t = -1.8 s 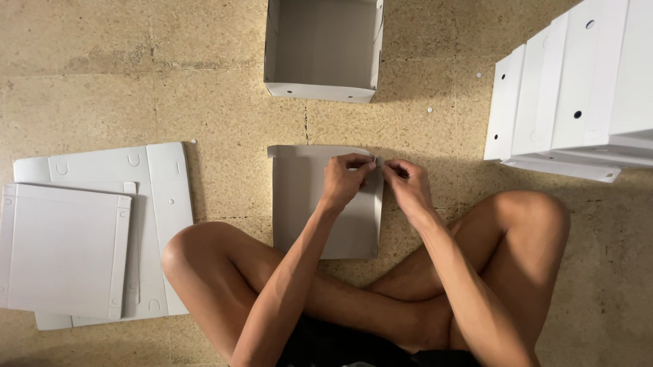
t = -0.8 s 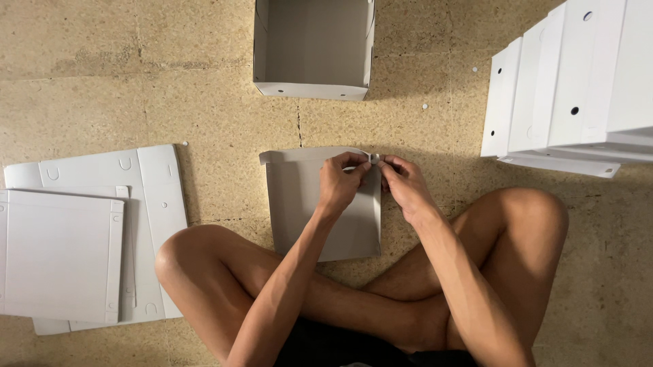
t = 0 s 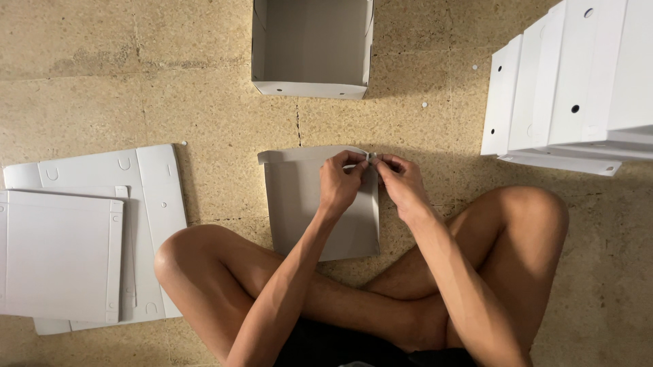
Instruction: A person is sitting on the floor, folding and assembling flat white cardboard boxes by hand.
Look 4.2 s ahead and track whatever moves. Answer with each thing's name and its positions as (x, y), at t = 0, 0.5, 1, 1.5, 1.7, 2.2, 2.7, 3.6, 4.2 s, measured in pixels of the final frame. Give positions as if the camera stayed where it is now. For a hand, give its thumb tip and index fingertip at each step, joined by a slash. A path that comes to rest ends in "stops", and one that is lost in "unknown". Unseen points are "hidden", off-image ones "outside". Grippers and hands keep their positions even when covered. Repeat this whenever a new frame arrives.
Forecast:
right hand: (375, 161)/(372, 160) (371, 158)/(370, 161) (368, 155)/(369, 157) (367, 154)/(367, 155) (367, 155)/(366, 156) (365, 154)/(365, 156) (364, 157)/(359, 162) (367, 175)/(363, 154) (364, 161)/(365, 161)

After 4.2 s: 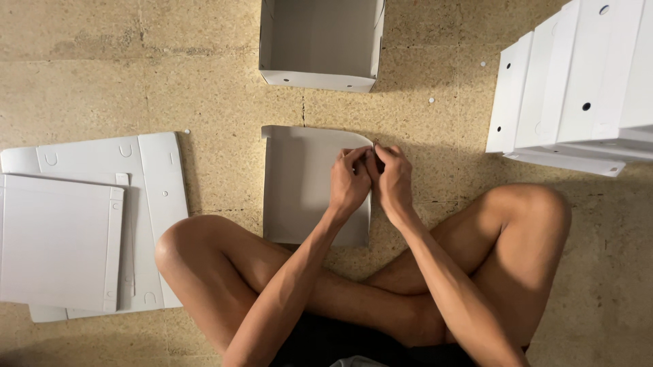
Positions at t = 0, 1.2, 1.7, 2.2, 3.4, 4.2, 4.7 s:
shallow white cardboard lid: (317, 187) (318, 194) (342, 185) (346, 187) (341, 194) (339, 196) (336, 196)
left hand: (361, 159)/(372, 149) (345, 158)/(351, 153) (350, 151)/(348, 117) (352, 142)/(358, 133) (350, 153)/(344, 146) (352, 158)/(355, 147) (358, 155)/(366, 148)
right hand: (370, 155)/(371, 155) (368, 150)/(369, 149) (391, 148)/(395, 138) (395, 141)/(396, 136) (364, 150)/(364, 151) (362, 160)/(359, 147) (380, 171)/(394, 133)

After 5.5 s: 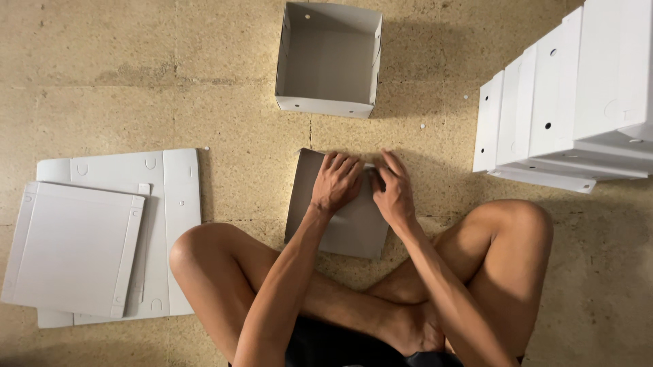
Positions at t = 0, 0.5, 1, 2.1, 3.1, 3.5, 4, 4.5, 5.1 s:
shallow white cardboard lid: (340, 206) (333, 187) (307, 204) (309, 210) (309, 185) (315, 179) stops
left hand: (360, 170)/(361, 168) (335, 184)/(337, 172) (368, 187)/(366, 183) (364, 186)/(362, 187) (362, 185)/(370, 172) (355, 219)/(349, 189) (359, 211)/(354, 185) (357, 210)/(353, 186) (362, 209)/(357, 185)
right hand: (371, 173)/(372, 161) (380, 216)/(385, 215) (378, 194)/(378, 193) (375, 202)/(380, 204) (372, 186)/(374, 188) (378, 199)/(380, 203) stops

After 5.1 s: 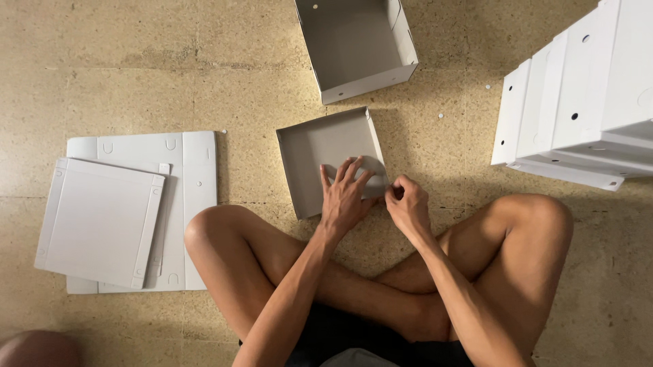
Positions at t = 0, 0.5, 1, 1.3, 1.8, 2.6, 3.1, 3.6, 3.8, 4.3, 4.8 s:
shallow white cardboard lid: (332, 162) (334, 162) (337, 156) (335, 144) (332, 141) (331, 141) (330, 140) stops
left hand: (376, 199)/(372, 174) (383, 200)/(377, 194) (376, 196)/(373, 204) (375, 184)/(372, 187) (375, 174)/(373, 181) stops
right hand: (392, 189)/(393, 195) (390, 184)/(385, 194) (386, 198)/(385, 204) (383, 187)/(380, 190) (383, 180)/(378, 184) (375, 180)/(373, 184) (373, 175)/(371, 178) (368, 172)/(367, 176) (371, 171)/(367, 174) stops

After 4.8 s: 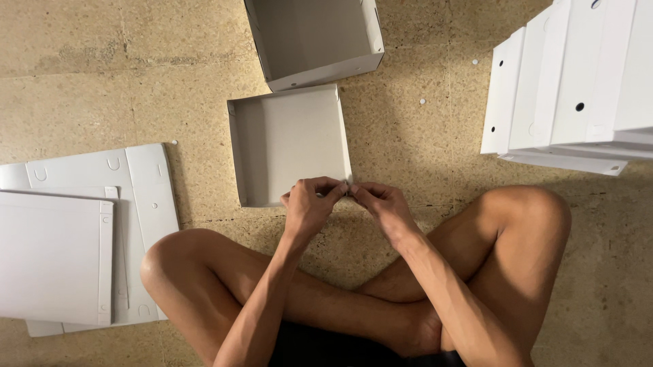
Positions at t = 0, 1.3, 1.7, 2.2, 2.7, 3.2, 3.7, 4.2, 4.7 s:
shallow white cardboard lid: (289, 146) (284, 157) (289, 152) (286, 154) (289, 152) (298, 156) (332, 172) stops
left hand: (347, 186)/(346, 187) (352, 187)/(352, 185) (348, 186)/(349, 184) (347, 181)/(349, 179) (342, 185)/(346, 185) (278, 180)/(262, 168) (297, 226)/(296, 237) (297, 222)/(292, 226) (293, 227)/(288, 232)
right hand: (347, 185)/(343, 187) (352, 190)/(350, 183) (352, 196)/(350, 176) (349, 203)/(353, 174) (342, 186)/(345, 181) (362, 180)/(361, 186) (390, 207)/(390, 209) (388, 205)/(397, 207) (392, 196)/(403, 208)

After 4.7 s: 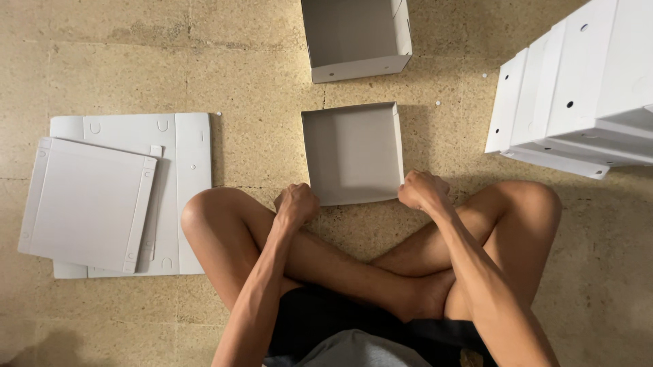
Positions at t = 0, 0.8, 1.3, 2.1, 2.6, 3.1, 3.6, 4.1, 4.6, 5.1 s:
shallow white cardboard lid: (353, 154) (360, 149) (361, 143) (361, 144) (366, 142) (364, 135) (365, 139) (375, 111) (381, 103) outside
left hand: (313, 203)/(307, 209) (346, 204)/(308, 164) (341, 187)/(314, 160) (341, 185)/(318, 160) (331, 146)/(298, 132) (338, 110)/(326, 77) (320, 129)/(306, 110) (310, 123)/(304, 98) (297, 127)/(318, 115) outside
right hand: (404, 184)/(414, 197) (383, 204)/(411, 163) (388, 187)/(406, 161) (388, 185)/(405, 161) (407, 157)/(424, 135) (393, 107)/(414, 82) (412, 138)/(425, 131) (437, 131)/(438, 114) (437, 105)/(439, 89) outside

